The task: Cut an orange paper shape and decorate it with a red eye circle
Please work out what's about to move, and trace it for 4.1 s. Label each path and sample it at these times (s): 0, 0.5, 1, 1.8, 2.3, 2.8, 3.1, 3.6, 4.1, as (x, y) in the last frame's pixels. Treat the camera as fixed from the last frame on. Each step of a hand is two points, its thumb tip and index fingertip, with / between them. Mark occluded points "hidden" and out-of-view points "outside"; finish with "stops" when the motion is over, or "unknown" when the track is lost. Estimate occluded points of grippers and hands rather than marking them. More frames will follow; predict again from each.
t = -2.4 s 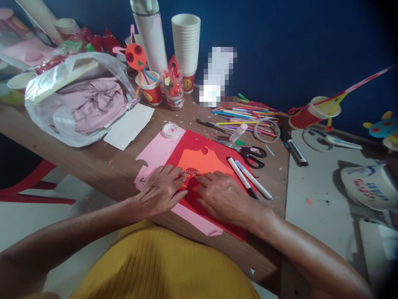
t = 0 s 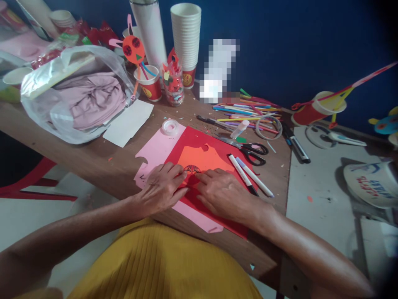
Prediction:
small orange paper eye with black lashes: (188, 171) (188, 171) (188, 171) (186, 170) (186, 172) (187, 171) (186, 169) (188, 157) hidden
left hand: (185, 186)/(187, 176) (185, 185)/(186, 177) (185, 185)/(185, 177) (184, 182)/(187, 172) (187, 177)/(189, 170) (194, 174)/(189, 170) (190, 174)/(188, 172) (190, 159)/(194, 159) (199, 160)/(208, 162)
right hand: (198, 194)/(199, 189) (199, 191)/(198, 188) (191, 191)/(191, 182) (193, 189)/(194, 185) (209, 169)/(209, 170) (209, 169)/(211, 171) (209, 170)/(210, 171) (218, 163)/(216, 164) (229, 153)/(227, 155)

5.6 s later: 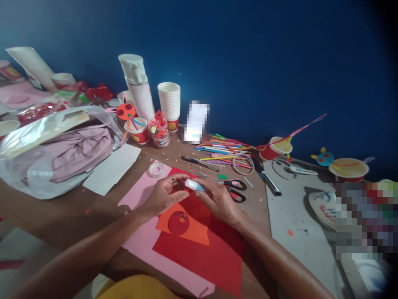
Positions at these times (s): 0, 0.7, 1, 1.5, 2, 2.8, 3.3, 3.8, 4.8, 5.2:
white glue tube: (195, 186) (205, 189) (206, 186) (197, 197) (194, 197) stops
left hand: (187, 192)/(188, 179) (189, 195)/(191, 188) (181, 213)/(184, 213) (183, 212)/(185, 209) (185, 215)/(182, 217) (184, 214)/(181, 218) (184, 215)/(184, 215) (185, 215)/(182, 218) stops
right hand: (197, 192)/(190, 182) (202, 195)/(201, 185) (201, 191)/(201, 189) (194, 201)/(192, 199) (191, 201)/(190, 201) stops

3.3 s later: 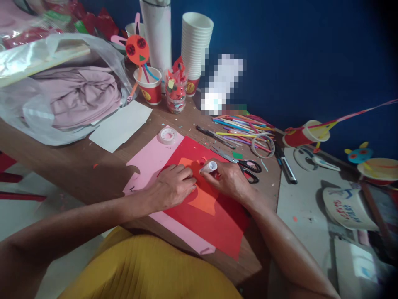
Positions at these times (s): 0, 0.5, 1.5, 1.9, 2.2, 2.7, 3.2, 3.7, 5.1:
white glue tube: (209, 167) (206, 166) (207, 165) (206, 167) (226, 154) (226, 157) (226, 158) (250, 140) (230, 152)
small orange paper eye with black lashes: hidden hidden hidden hidden hidden (209, 165) (207, 168) (201, 161) (204, 162)
left hand: (195, 185)/(193, 185) (195, 185)/(190, 187) (195, 185)/(190, 187) (195, 185)/(189, 187) (193, 183)/(193, 186) (212, 168)/(211, 164) (209, 175)/(204, 172) (200, 167)/(198, 164) (205, 165)/(200, 162)
right hand: (204, 172)/(205, 172) (202, 171)/(203, 171) (203, 171)/(206, 172) (203, 173)/(204, 174) (220, 157)/(218, 161) (228, 154)/(221, 166) (227, 154)/(221, 164) (259, 139)/(252, 137) (227, 158)/(222, 148)

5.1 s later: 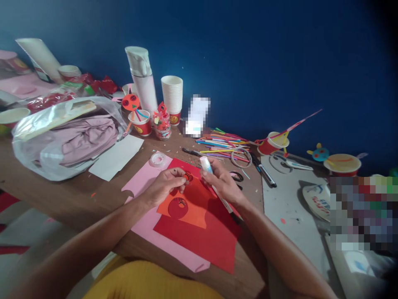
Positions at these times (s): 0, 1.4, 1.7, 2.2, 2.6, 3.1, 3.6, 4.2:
white glue tube: (206, 166) (184, 171) (184, 172) (184, 175) stops
small orange paper eye with black lashes: (187, 178) hidden (198, 158) (198, 160) (198, 161) stops
right hand: (203, 171)/(200, 164) (196, 175)/(192, 191) (196, 179)/(191, 188) (197, 176)/(192, 190) (196, 177)/(193, 188) (198, 174)/(190, 191) (199, 173)/(192, 191) (195, 181)/(196, 196)

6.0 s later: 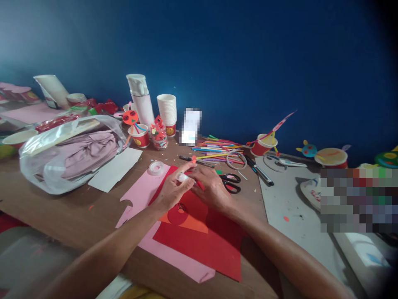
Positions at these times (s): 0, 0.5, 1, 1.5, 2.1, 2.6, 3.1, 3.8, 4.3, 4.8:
white glue tube: (183, 178) (223, 160) stops
small orange paper eye with black lashes: (193, 159) (172, 171) (176, 191) (177, 195) (174, 202) (172, 208) (170, 209) (167, 208) (172, 211) (174, 209)
left hand: (195, 178)/(196, 165) (165, 178)/(170, 176) (173, 195)/(176, 195) (175, 200)/(177, 199) (156, 211)/(162, 208) (164, 213)/(169, 214) (163, 208)/(164, 196) (163, 207)/(166, 194) (167, 207)/(171, 191) (168, 208)/(170, 184)
right hand: (190, 184)/(186, 179) (222, 165)/(222, 160) (200, 172)/(196, 175) (182, 194)/(183, 198) (177, 199)/(182, 205) (174, 204)/(178, 212) (174, 207)/(179, 214) (178, 206)/(180, 213) (180, 235)/(178, 234) (181, 237)/(178, 232)

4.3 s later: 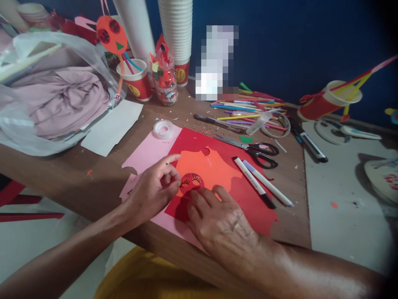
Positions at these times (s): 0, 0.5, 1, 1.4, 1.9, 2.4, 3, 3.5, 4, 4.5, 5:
left hand: (179, 181)/(183, 160) (179, 181)/(181, 152) (179, 181)/(185, 153) (179, 181)/(183, 156) (178, 180)/(184, 155) (179, 180)/(187, 158) (183, 181)/(186, 180) (185, 181)/(186, 181) (186, 180)/(186, 182) (186, 181)/(185, 186) (186, 181)/(184, 187)
right hand: (196, 213)/(193, 210) (197, 215)/(192, 208) (199, 214)/(194, 213) (197, 215)/(194, 213) (193, 212)/(190, 202) (193, 211)/(191, 202) (199, 207)/(195, 204) (197, 207)/(193, 202) stops

